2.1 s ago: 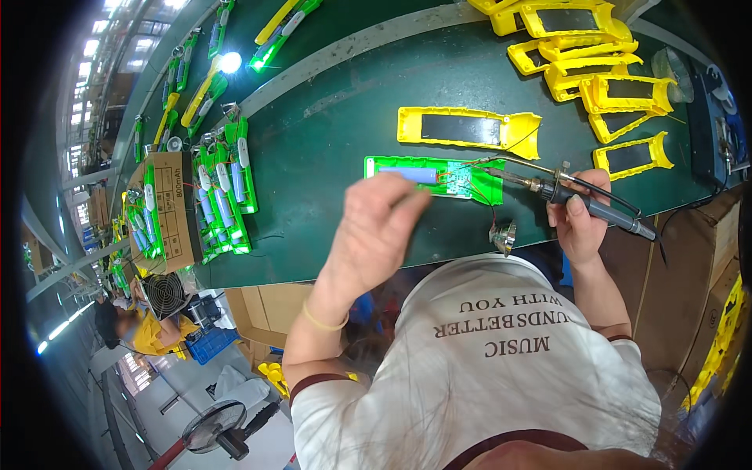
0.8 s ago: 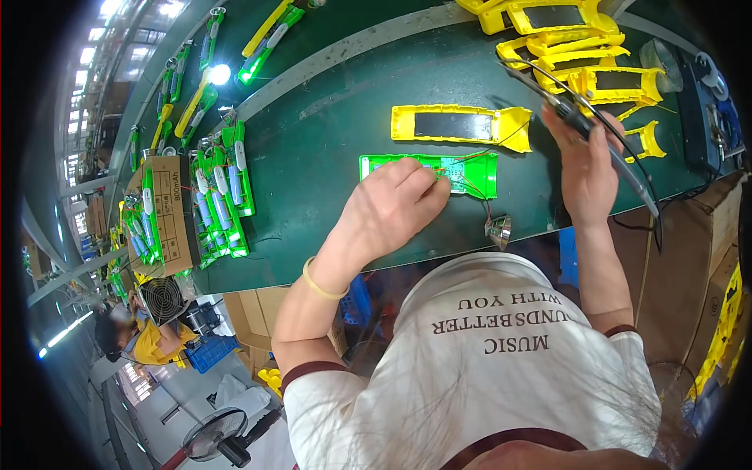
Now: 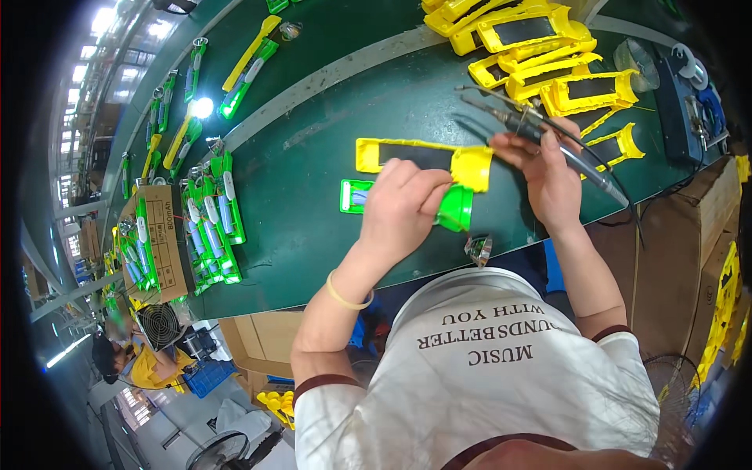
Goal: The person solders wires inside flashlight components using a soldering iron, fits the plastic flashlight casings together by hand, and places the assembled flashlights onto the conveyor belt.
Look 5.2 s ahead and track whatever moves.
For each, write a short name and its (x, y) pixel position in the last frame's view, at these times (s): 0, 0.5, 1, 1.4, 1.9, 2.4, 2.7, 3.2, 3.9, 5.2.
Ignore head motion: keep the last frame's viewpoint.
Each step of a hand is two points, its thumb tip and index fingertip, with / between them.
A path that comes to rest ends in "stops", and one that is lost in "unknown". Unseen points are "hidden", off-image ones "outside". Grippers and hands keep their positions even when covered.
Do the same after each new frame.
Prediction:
grey soldering iron: (550, 143) (566, 199) (555, 201) (562, 181) (549, 165) (528, 174) (511, 174) (508, 173) (643, 179) (562, 147)
green flashlight casing with battery: (407, 202) (411, 196) (411, 196) (411, 196) (411, 196) (411, 196) (411, 196) (411, 196) (411, 196) (363, 142)
yellow flashlight casing with solar panel: (423, 160) (429, 163) (435, 163) (437, 164) (441, 168) (437, 163) (431, 158) (432, 158) (452, 165) (366, 114)
yellow flashlight casing with solar panel: (609, 149) (609, 149) (609, 149) (609, 149) (609, 149) (609, 149) (609, 149) (609, 149) (611, 145) (482, 120)
left hand: (442, 188)/(444, 181) (442, 182)/(445, 176) (445, 177)/(447, 174) (445, 176)/(448, 172) (448, 185)/(448, 171) (388, 175)/(391, 172) (391, 162)/(393, 160) (391, 162)/(394, 161) (391, 162)/(392, 157) (347, 162)/(326, 135)
right hand: (548, 136)/(540, 122) (555, 199)/(568, 186) (529, 201)/(547, 186) (555, 186)/(564, 166) (536, 162)/(543, 150) (514, 173)/(531, 157) (486, 176)/(504, 162) (478, 176)/(496, 161) (639, 180)/(643, 167) (570, 157)/(563, 133)

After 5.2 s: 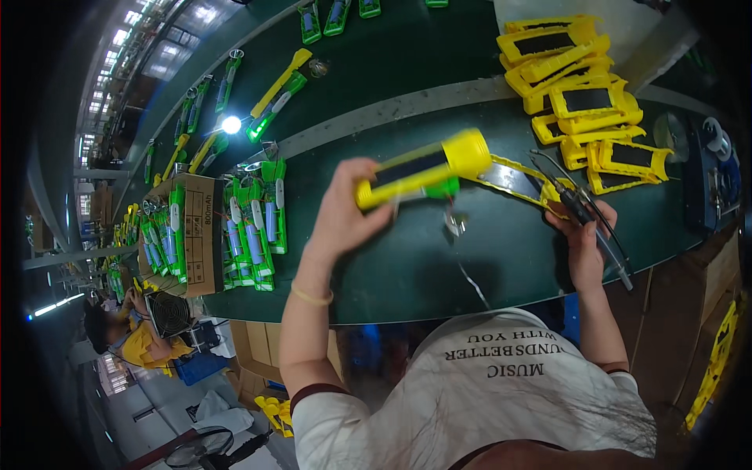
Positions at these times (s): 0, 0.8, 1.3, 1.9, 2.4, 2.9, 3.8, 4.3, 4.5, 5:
grey soldering iron: (584, 215) (573, 229) (555, 197) (580, 251) (561, 259) (555, 258) (564, 262) (558, 264) (555, 263) (557, 196)
green flashlight casing with battery: (411, 192) (358, 87) stops
yellow flashlight casing with solar panel: (421, 169) (372, 63) stops
green flashlight casing with battery: (309, 23) (318, 5) (466, 239) (456, 241) (447, 237) stops
yellow flashlight casing with solar panel: (518, 182) (499, 190) (474, 202) stops
left hand: (388, 202)/(374, 175) (322, 25)/(309, 20) (430, 251)/(424, 243) (464, 242)/(467, 228) (445, 246)/(449, 239) (442, 248)/(447, 243) (444, 260)/(452, 250) (443, 255)/(459, 247) (443, 256)/(459, 249) (449, 250)/(457, 245)
right hand: (590, 226)/(587, 200) (577, 239)/(575, 222) (569, 194)/(556, 180) (583, 252)/(586, 235) (544, 259)/(561, 246) (538, 260)/(554, 246) (554, 262)/(566, 248) (545, 265)/(561, 251) (539, 264)/(556, 249) (533, 208)/(551, 170)

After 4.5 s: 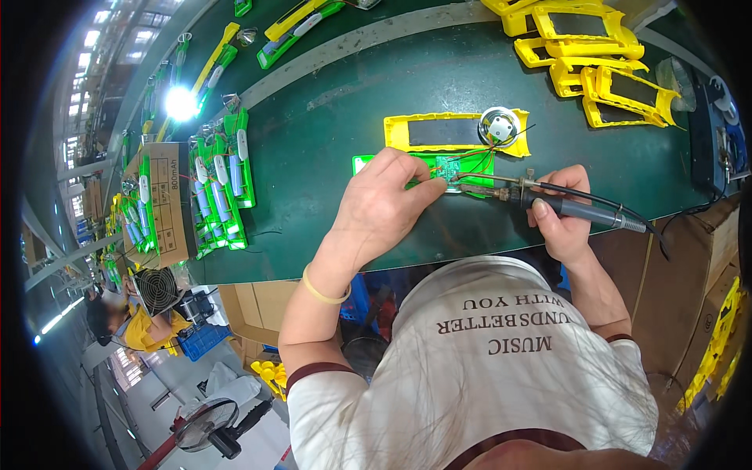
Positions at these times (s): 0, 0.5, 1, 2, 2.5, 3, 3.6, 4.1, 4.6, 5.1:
grey soldering iron: (552, 204) (551, 119) (598, 149) (560, 203) (556, 202) (565, 200) (564, 133) (567, 136) (582, 190) (572, 187)
left hand: (421, 194)/(438, 185) (427, 187)/(436, 181) (475, 166)/(477, 160) (425, 193)/(440, 184) (436, 189)/(450, 177) (435, 188)/(453, 172) (458, 187)/(459, 152) (463, 149)/(465, 141) (458, 159)/(459, 154) (461, 158)/(461, 154)
right hand: (534, 205)/(553, 188) (523, 133)/(543, 88) (623, 163)/(600, 112) (545, 203)/(561, 188) (540, 203)/(556, 189) (560, 197)/(566, 182) (616, 145)/(568, 106) (581, 132)/(559, 112) (570, 185)/(583, 174) (548, 181)/(566, 173)

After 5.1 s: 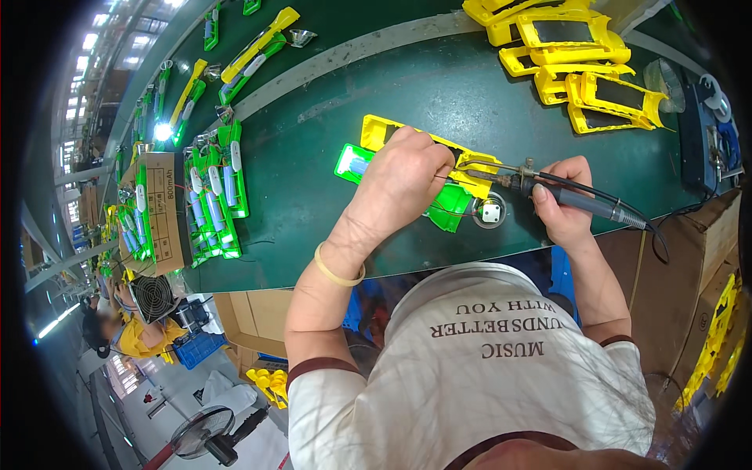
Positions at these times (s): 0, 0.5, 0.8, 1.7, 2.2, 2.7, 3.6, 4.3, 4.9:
grey soldering iron: (557, 194) (553, 187) (569, 192) (547, 163) (512, 166) (488, 167) (619, 150) (487, 171) (495, 173)
yellow flashlight casing with solar panel: (429, 152) (429, 151) (429, 151) (428, 158) (417, 150) (411, 151) (432, 157) (410, 155) (419, 155)
left hand: (445, 169)/(446, 165) (445, 167)/(442, 163) (442, 167)/(441, 163) (422, 184)/(414, 170) (378, 154)/(376, 148) (376, 150)/(376, 146) (375, 150)/(375, 144) (378, 148)/(378, 141) (381, 146)/(377, 140)
right hand: (533, 189)/(550, 181) (532, 183)/(549, 175) (553, 185)/(567, 175) (537, 158)/(542, 145) (484, 165)/(505, 147) (456, 168)/(477, 154) (613, 148)/(621, 135) (447, 169)/(467, 158) (454, 170)/(475, 159)

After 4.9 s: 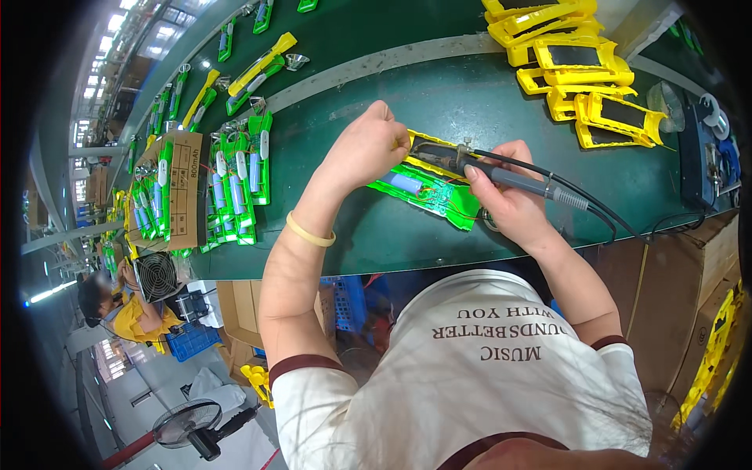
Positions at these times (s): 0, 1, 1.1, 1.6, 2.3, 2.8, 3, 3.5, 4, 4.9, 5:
grey soldering iron: (505, 177) (702, 191) (705, 188) (603, 160) (574, 168) (565, 148) (563, 156) (587, 198) (546, 192) (546, 188) (553, 189)
green flashlight casing with battery: (423, 190) (423, 190) (423, 190) (387, 148) (333, 23) stops
yellow flashlight casing with solar panel: (438, 157) (494, 162) (500, 160) (392, 111) (317, 21) stops
green flashlight casing with battery: hidden hidden hidden outside outside (449, 197) (450, 194) (436, 168) (427, 169) stops
yellow flashlight casing with solar panel: (624, 116) (617, 125) (619, 125) (520, 133) (495, 135) (474, 146) (442, 157) (422, 135) stops
left hand: (401, 150)/(398, 145) (402, 145)/(411, 129) (402, 146)/(410, 131) (365, 165)/(347, 131) outside (404, 202)/(432, 165) (420, 210)/(429, 169) (435, 196)/(440, 172) (430, 181)/(429, 173) (433, 188)/(428, 176) (429, 193)/(427, 180)
right hand: (469, 173)/(488, 165) (705, 191)/(704, 160) (704, 205)/(705, 171) (608, 187)/(611, 153) (580, 189)/(578, 168) (561, 153)/(555, 136) (555, 147)/(548, 130) (589, 198)/(588, 186) (522, 191)/(540, 179) (529, 189)/(544, 177) (539, 188)/(551, 176)

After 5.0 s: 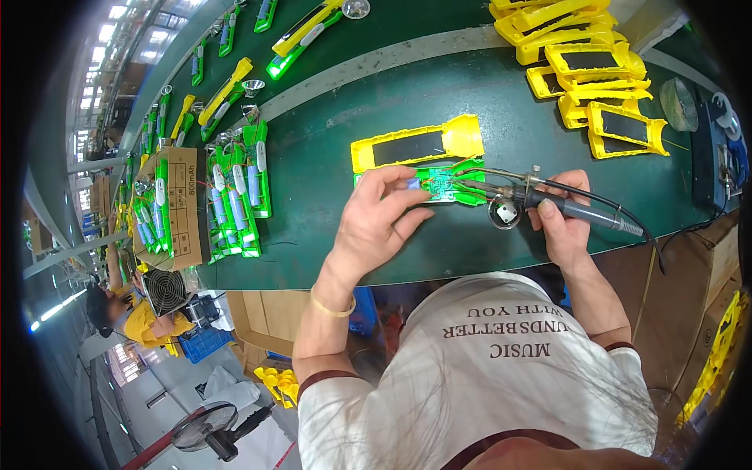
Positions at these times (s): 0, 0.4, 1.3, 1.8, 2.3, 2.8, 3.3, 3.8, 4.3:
grey soldering iron: (555, 206) (556, 206) (551, 207) (548, 207) (557, 203) (555, 206) (549, 213) (570, 199) (591, 177)
left hand: (423, 209)/(420, 196) (420, 200)/(419, 192) (417, 201)/(419, 199) (418, 202)/(415, 204) (417, 201)/(416, 192) (420, 202)/(425, 189) (421, 210)/(430, 197) (422, 209)/(431, 194) (474, 177)/(478, 167)

